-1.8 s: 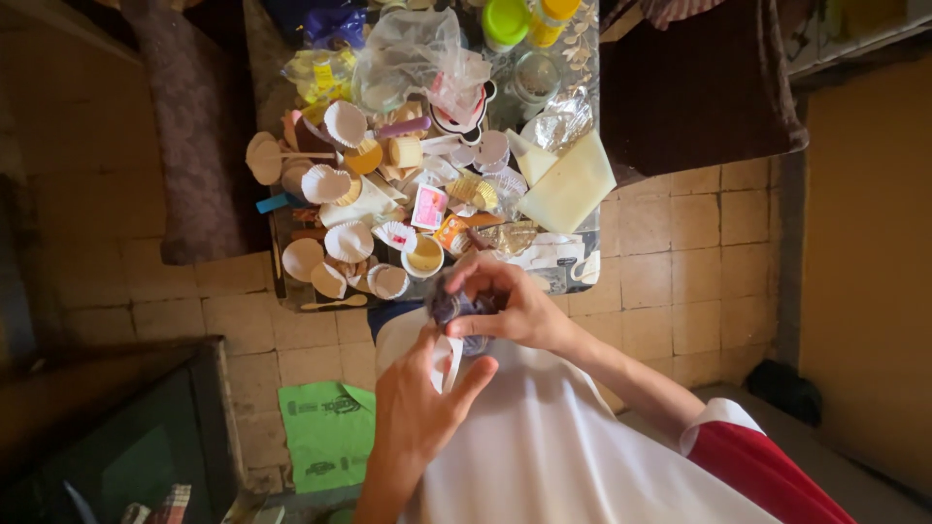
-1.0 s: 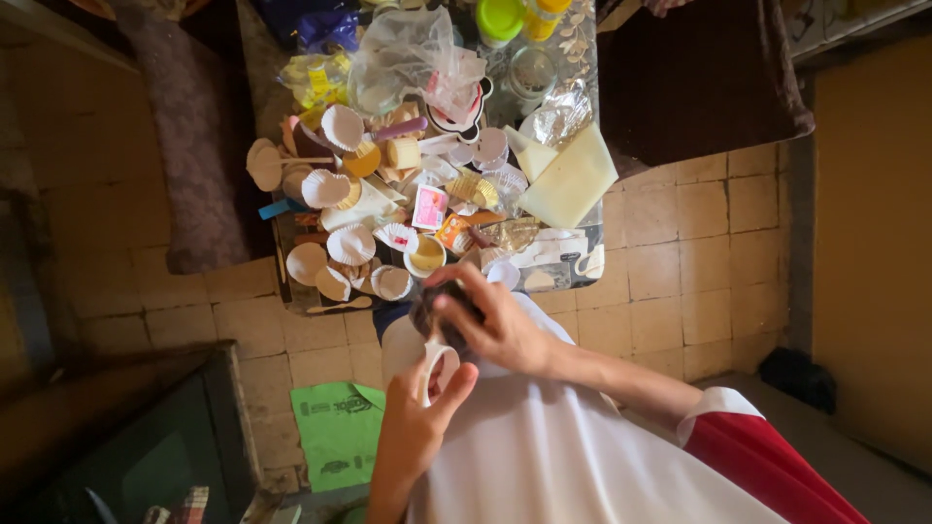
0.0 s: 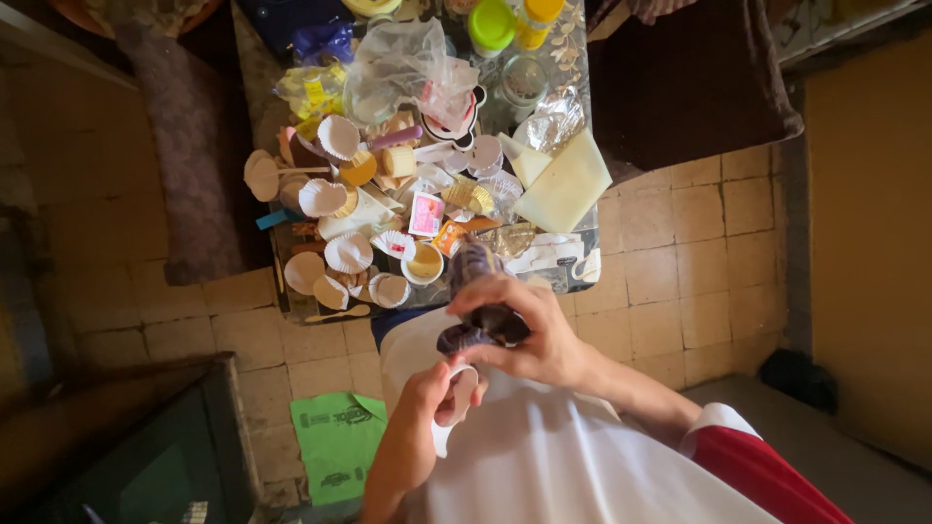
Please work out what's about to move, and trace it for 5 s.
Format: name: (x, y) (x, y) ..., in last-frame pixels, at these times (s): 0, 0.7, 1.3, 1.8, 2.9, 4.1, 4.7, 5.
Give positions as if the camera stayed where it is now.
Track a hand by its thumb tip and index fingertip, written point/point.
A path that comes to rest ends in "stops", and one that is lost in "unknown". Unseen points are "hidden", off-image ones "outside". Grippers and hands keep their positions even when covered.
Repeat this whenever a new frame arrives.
white torn cup ring: (453, 406) (459, 384) (461, 360) (461, 368) (455, 370) (461, 373) (457, 374) (463, 368)
purple plaid cloth: (479, 301) (481, 294) (475, 293) (491, 289) (467, 286) (470, 301) (490, 268) (487, 283)
left hand: (437, 367)/(446, 414) (442, 342)/(478, 382) (440, 321)/(478, 355) (452, 331)/(475, 373) (445, 323)/(477, 334) (439, 347)/(478, 378) (409, 341)/(486, 358) (428, 343)/(457, 358)
right hand: (461, 360)/(466, 307) (467, 338)/(461, 291) (507, 298)/(498, 276) (474, 317)/(484, 276) (452, 299)/(441, 276) (456, 290)/(458, 294) (511, 303)/(488, 261) (510, 320)/(498, 296)

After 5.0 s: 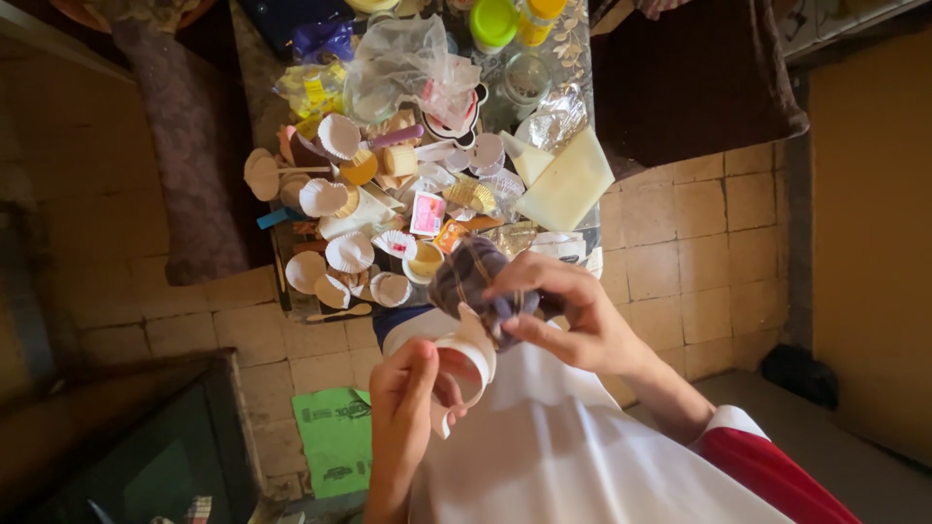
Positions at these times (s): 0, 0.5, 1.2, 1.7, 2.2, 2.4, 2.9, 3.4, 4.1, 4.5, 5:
white torn cup ring: (460, 373) (451, 383) (458, 393) (442, 399) (426, 375) (415, 373) (443, 376) (430, 377) (427, 393) (436, 403) (435, 411)
purple plaid cloth: (484, 288) (488, 299) (483, 339) (493, 313) (446, 348) (452, 359) (466, 347) (440, 318) (462, 345) (461, 360) (449, 354)
left hand: (425, 348)/(454, 362) (448, 354)/(454, 365) (437, 363)/(449, 384) (434, 369)/(444, 383) (453, 380)/(455, 361) (448, 381)/(444, 357) (449, 367)/(441, 358) (448, 362)/(430, 368) (432, 367)/(437, 371) (444, 374)/(446, 378) (444, 383)/(444, 381)
right hand: (507, 326)/(495, 302) (485, 374)/(455, 333) (498, 357)/(449, 339) (510, 364)/(525, 362) (497, 415)/(456, 410) (480, 406)/(479, 314) (493, 364)/(468, 337) (463, 351)/(448, 332) (457, 386)/(435, 342) (469, 415)/(445, 369) (481, 393)/(466, 376)

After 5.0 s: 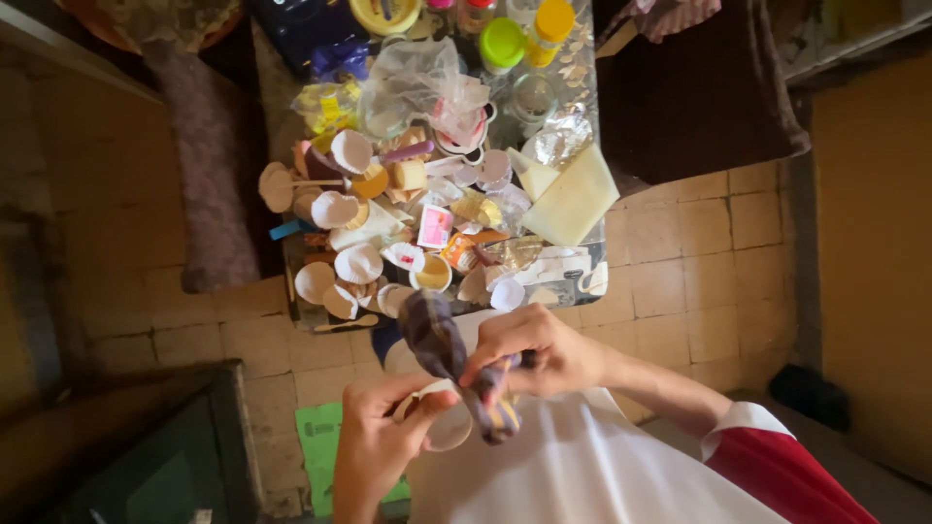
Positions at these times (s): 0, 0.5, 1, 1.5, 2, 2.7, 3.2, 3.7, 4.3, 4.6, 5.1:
white torn cup ring: (440, 416) (454, 416) (456, 423) (453, 403) (443, 419) (452, 430) (457, 432) (447, 413) (439, 385) (439, 372) (454, 394)
purple plaid cloth: (456, 358) (461, 362) (508, 364) (463, 350) (468, 375) (475, 391) (484, 396) (501, 374) (465, 300) (459, 308) (449, 341)
left hand: (449, 389)/(449, 387) (464, 388)/(455, 385) (462, 404)/(450, 400) (448, 412)/(434, 396) (443, 396)/(443, 396) (467, 414)/(460, 414) (468, 420)/(463, 416) (456, 400)/(452, 399) (432, 368)/(429, 346) (460, 376)/(441, 381) (482, 412)/(478, 427)
right hand: (488, 397)/(472, 380) (482, 369)/(478, 365) (511, 330)/(488, 334) (497, 396)/(471, 347) (489, 413)/(461, 347) (493, 453)/(463, 415) (494, 444)/(473, 411) (500, 359)/(479, 345) (516, 318)/(499, 277) (503, 321)/(477, 288) (465, 362)/(451, 334)

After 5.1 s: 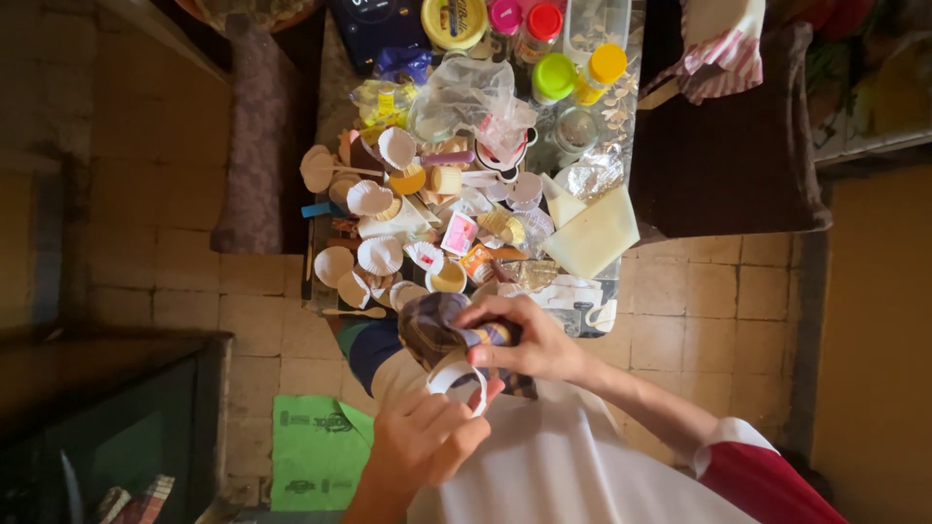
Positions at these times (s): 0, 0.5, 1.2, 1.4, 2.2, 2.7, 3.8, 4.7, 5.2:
white torn cup ring: (457, 384) (461, 388) (466, 380) (471, 363) (466, 351) (450, 365) (451, 386) (404, 374) (402, 314)
purple plaid cloth: (459, 335) (473, 357) (458, 343) (488, 365) (468, 339) (469, 345) (455, 339) (472, 363) (474, 354)
left hand: (480, 408)/(476, 419) (475, 398)/(474, 414) (485, 382)/(467, 379) (487, 378)/(460, 383) (462, 377)/(431, 371) (452, 374)/(423, 368) (467, 395)/(435, 398) (474, 389)/(388, 312) (446, 307)/(397, 270)
right hand: (471, 358)/(461, 329) (465, 327)/(477, 350) (478, 312)/(494, 343) (496, 311)/(488, 345) (475, 337)/(471, 323) (486, 327)/(465, 309) (477, 329)/(456, 283) (459, 309)/(452, 288) (470, 323)/(437, 311)

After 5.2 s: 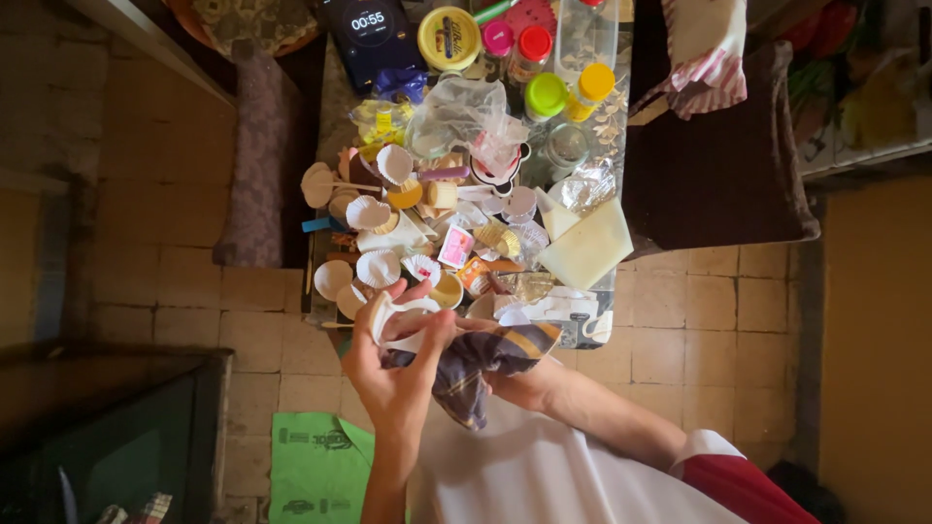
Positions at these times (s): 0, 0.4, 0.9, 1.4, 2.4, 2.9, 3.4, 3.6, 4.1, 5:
white torn cup ring: (405, 322) (372, 321) (386, 335) (386, 360) (404, 310) (409, 238) (459, 225) (459, 225) (459, 225) hidden
purple plaid cloth: (475, 364) (486, 350) (465, 281) (440, 321) (500, 308) (473, 211) (509, 180) (509, 180) (509, 180) hidden
left hand: (448, 318)/(400, 282) (383, 308)/(358, 289) (394, 310)/(380, 298) (413, 327)/(402, 309) (380, 284)/(377, 277) (422, 247)/(396, 229) (501, 326)/(471, 275) (534, 305)/(517, 259) (828, 210)/(829, 167) outside
right hand: (472, 335)/(439, 323) (475, 319)/(456, 303) (477, 312)/(476, 275) (449, 339)/(437, 320) (524, 298)/(526, 279) (477, 216)/(519, 191) (575, 344)/(619, 329) (656, 352)/(702, 341) (919, 214)/outside outside

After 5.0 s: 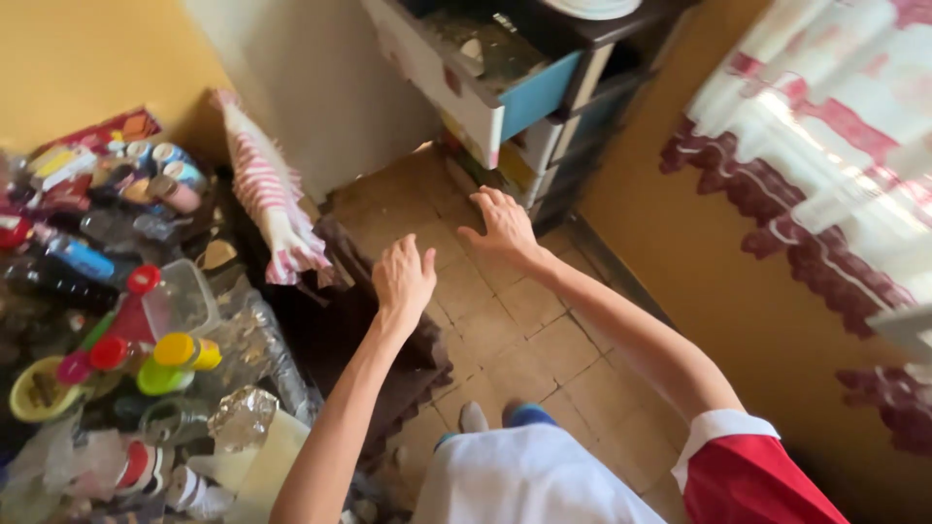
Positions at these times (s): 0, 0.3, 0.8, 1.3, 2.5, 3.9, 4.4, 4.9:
small dark red-brown cup: hidden hidden hidden hidden (477, 222) (494, 260) (481, 243) (563, 343)
left hand: (430, 249)/(409, 236) (413, 237)/(392, 229) (407, 216)/(387, 205) (388, 204)/(371, 190) (467, 229)/(470, 225) (498, 245)/(511, 233) (486, 227)/(508, 217) (578, 326)/(598, 343)
right hand: (461, 232)/(475, 193) (443, 223)/(442, 183) (418, 224)/(411, 185) (400, 252)/(400, 214) (422, 229)/(424, 208) (498, 244)/(516, 238) (494, 226)/(511, 220) (586, 329)/(606, 342)

